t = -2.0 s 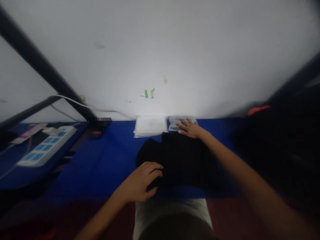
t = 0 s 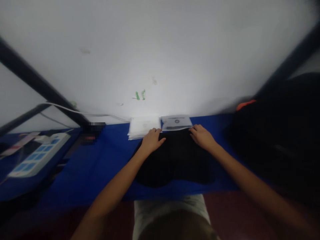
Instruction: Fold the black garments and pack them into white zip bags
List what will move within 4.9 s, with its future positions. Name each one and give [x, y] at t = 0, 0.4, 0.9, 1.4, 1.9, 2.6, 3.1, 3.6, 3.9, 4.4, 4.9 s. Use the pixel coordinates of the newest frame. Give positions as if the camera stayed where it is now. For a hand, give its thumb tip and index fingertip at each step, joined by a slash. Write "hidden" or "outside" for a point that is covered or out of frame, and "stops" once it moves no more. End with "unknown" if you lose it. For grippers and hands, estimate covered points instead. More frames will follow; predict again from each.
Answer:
black garment: [175, 147] [176, 146] [173, 153] [164, 155] [176, 152] [184, 145] [173, 139] [175, 143] [175, 143] [177, 144] [176, 146]
white zip bag: [145, 126] [145, 126] [145, 126] [145, 126] [145, 126] [145, 126] [145, 126] [145, 126] [146, 127] [149, 131] [154, 137]
left hand: [163, 138]/[161, 132] [158, 138]/[158, 137] [149, 159]/[151, 157] [136, 151]/[133, 145] [169, 161]/[171, 154] [184, 153]/[179, 137] [154, 130]/[154, 127] [139, 134]/[140, 133] [139, 133]/[142, 130] [148, 141]/[148, 133] [158, 149]/[158, 149]
right hand: [192, 133]/[189, 131] [196, 136]/[194, 136] [202, 160]/[199, 161] [181, 151]/[181, 154] [178, 142]/[178, 141] [194, 150]/[189, 132] [185, 148]/[178, 143] [180, 151]/[178, 144] [181, 150]/[178, 143] [185, 153]/[181, 145] [182, 155]/[178, 146]

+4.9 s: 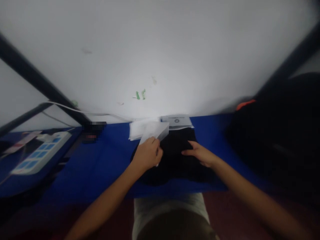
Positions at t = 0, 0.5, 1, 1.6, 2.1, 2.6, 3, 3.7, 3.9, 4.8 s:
black garment: [176, 145] [173, 149] [173, 149] [169, 149] [166, 151] [162, 151] [160, 151] [159, 148] hidden hidden
white zip bag: [154, 135] [160, 140] [163, 142] [161, 147] [159, 150] [155, 150] [154, 151] [152, 148] [150, 148] [178, 121]
left hand: [158, 147]/[158, 148] [168, 157]/[165, 159] [167, 169]/[165, 164] [169, 165]/[170, 164] [165, 167]/[165, 170] [156, 167]/[158, 169] [155, 170]/[158, 171] [147, 166]/[152, 164] [143, 165]/[147, 164] [157, 184]/[156, 174]
right hand: [181, 154]/[177, 145] [175, 156]/[171, 149] [175, 146]/[174, 141] [165, 146]/[164, 141] [166, 155]/[164, 152] [168, 155]/[167, 155] [159, 161]/[156, 164] [160, 164]/[160, 166] [174, 149]/[174, 151] [181, 123]/[174, 117]

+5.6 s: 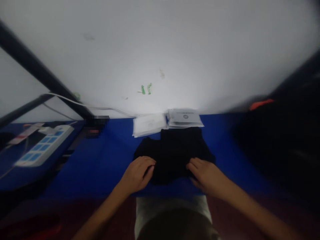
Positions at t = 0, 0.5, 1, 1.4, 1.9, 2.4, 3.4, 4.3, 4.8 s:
black garment: [173, 163] [177, 165] [177, 156] [181, 146] [183, 149] [175, 154] [188, 148] [181, 136] [179, 134]
left hand: [151, 168]/[155, 165] [150, 176]/[153, 175] [149, 144]/[147, 142] [164, 135]/[163, 131] [161, 146]/[165, 145] [143, 151]/[139, 146] [172, 148]/[169, 145] [175, 131]/[167, 121] [147, 133]/[150, 130]
right hand: [194, 178]/[189, 172] [223, 179]/[212, 175] [205, 142]/[203, 139] [201, 134]/[198, 128] [210, 145]/[204, 143] [206, 158]/[203, 158] [206, 143]/[203, 143] [192, 148]/[183, 141] [186, 141]/[182, 134]

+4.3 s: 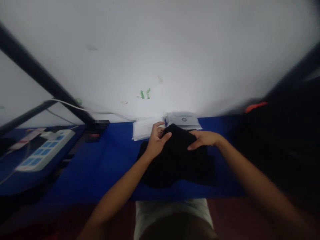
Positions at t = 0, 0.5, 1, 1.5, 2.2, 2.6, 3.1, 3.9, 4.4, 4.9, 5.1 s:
black garment: [179, 139] [177, 137] [176, 139] [175, 138] [176, 146] [178, 143] [178, 143] [178, 143] [176, 148] stops
white zip bag: [146, 128] [149, 126] [150, 130] [154, 140] [159, 140] [161, 140] [169, 133] [172, 139] [171, 146] [175, 146] [176, 146]
left hand: [172, 134]/[165, 124] [146, 136]/[149, 134] [147, 137]/[147, 136] [160, 142]/[159, 145] [172, 148]/[168, 153] [172, 153]/[169, 156] [171, 157]/[168, 157] [179, 161]/[180, 161] [181, 169]/[183, 167] [185, 167]/[184, 169] [186, 168]/[185, 171]
right hand: [189, 151]/[181, 144] [184, 144]/[180, 137] [182, 145]/[177, 137] [180, 145]/[176, 136] [178, 152]/[172, 143] [178, 143]/[177, 140] [178, 139]/[177, 136] [177, 142]/[178, 132] [179, 138]/[176, 140] [177, 141]/[176, 141] [176, 141]/[175, 143]

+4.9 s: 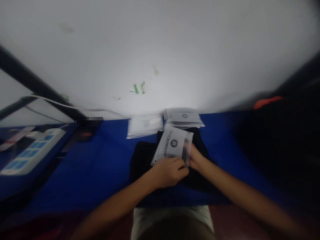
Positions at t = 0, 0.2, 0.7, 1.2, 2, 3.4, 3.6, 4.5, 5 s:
black garment: [176, 150] [177, 151] [178, 148] [175, 142] hidden hidden hidden hidden hidden
black garment: hidden hidden hidden hidden hidden [171, 168] [169, 170] [175, 176] [174, 165]
white zip bag: [173, 148] [174, 149] [173, 147] [170, 142] [166, 152] [181, 115] stops
left hand: [184, 171]/[183, 173] [185, 172]/[184, 175] [179, 165]/[177, 166] [168, 157]/[172, 158] [171, 165]/[177, 164] [155, 184]/[153, 184] [147, 200]/[146, 190] [137, 191]/[140, 193] [139, 148]/[140, 148]
right hand: [175, 142]/[174, 142] [175, 142]/[174, 144] [185, 151]/[183, 147] [183, 151]/[180, 152] [179, 150]/[171, 142] [178, 143]/[176, 134] [194, 191]/[192, 180] [222, 182]/[218, 179] [208, 148]/[204, 144]

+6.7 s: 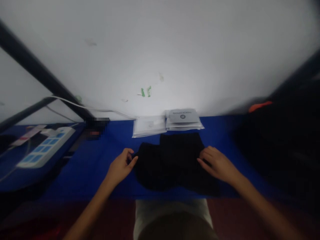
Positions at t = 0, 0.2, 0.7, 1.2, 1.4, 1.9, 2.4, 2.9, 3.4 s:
black garment: [171, 160] [169, 159] [184, 156] [191, 153] [192, 150] [180, 140] [177, 146] [177, 142] [176, 141]
white zip bag: [150, 125] [150, 125] [150, 125] [150, 125] [150, 125] [150, 125] [150, 124] [150, 128] [150, 138]
left hand: [136, 156]/[134, 153] [137, 153]/[136, 149] [187, 171]/[191, 167] [182, 154]/[177, 143] [187, 154]/[186, 140] [170, 132]/[168, 125] [145, 131]/[148, 130] [151, 136]/[150, 133] [165, 140]/[164, 142]
right hand: [200, 160]/[201, 162] [193, 159]/[194, 162] [181, 150]/[180, 146] [215, 150]/[213, 143] [201, 152]/[198, 136] [192, 151]/[183, 144] [183, 154]/[176, 143] [182, 150]/[177, 140] [179, 146]/[175, 137]

